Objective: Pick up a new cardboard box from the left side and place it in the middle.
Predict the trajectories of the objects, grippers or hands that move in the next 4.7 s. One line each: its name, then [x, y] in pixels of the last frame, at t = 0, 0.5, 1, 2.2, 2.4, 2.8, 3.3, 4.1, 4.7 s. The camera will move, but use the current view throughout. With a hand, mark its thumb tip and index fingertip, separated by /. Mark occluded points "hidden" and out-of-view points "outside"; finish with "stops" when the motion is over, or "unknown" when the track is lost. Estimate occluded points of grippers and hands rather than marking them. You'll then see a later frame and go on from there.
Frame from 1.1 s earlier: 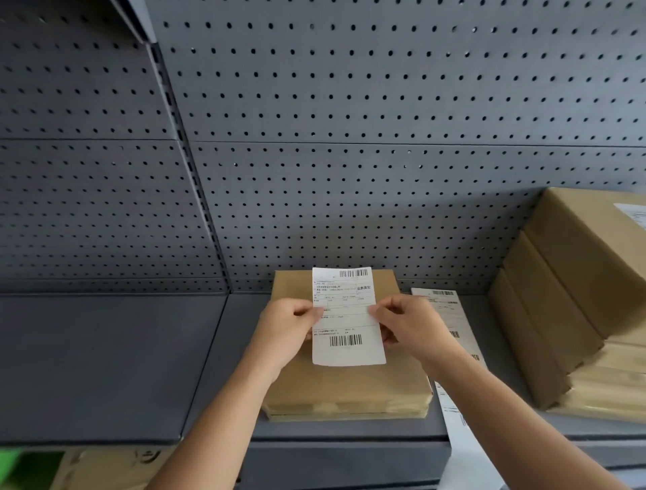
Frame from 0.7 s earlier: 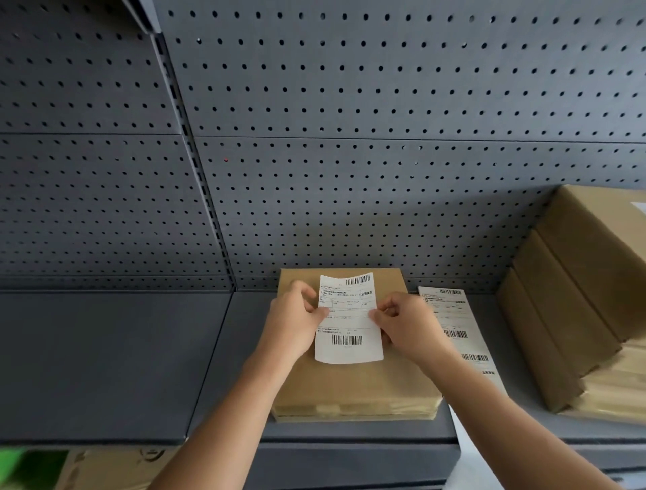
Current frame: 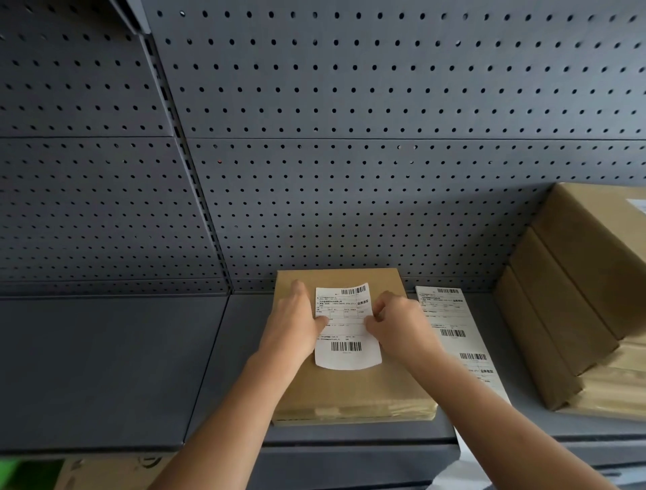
white shipping label: [346, 326] [343, 328] [345, 327] [345, 327] [345, 327] [346, 327] [366, 303] outside outside
flat brown cardboard box: [348, 343] [348, 343] [348, 343] [348, 343] [348, 343] [346, 344] [364, 320] outside outside
left hand: [324, 314]/[308, 300] [332, 308]/[331, 280] [309, 307]/[306, 280] [334, 379]/[335, 333] [311, 370]/[306, 327] [278, 367]/[275, 357] [290, 342]/[295, 325] [592, 163]/[605, 157] outside
right hand: [373, 318]/[376, 318] [340, 316]/[336, 294] [368, 307]/[371, 283] [334, 389]/[343, 349] [369, 383]/[375, 334] [405, 374]/[424, 338] [446, 346]/[448, 325] outside outside

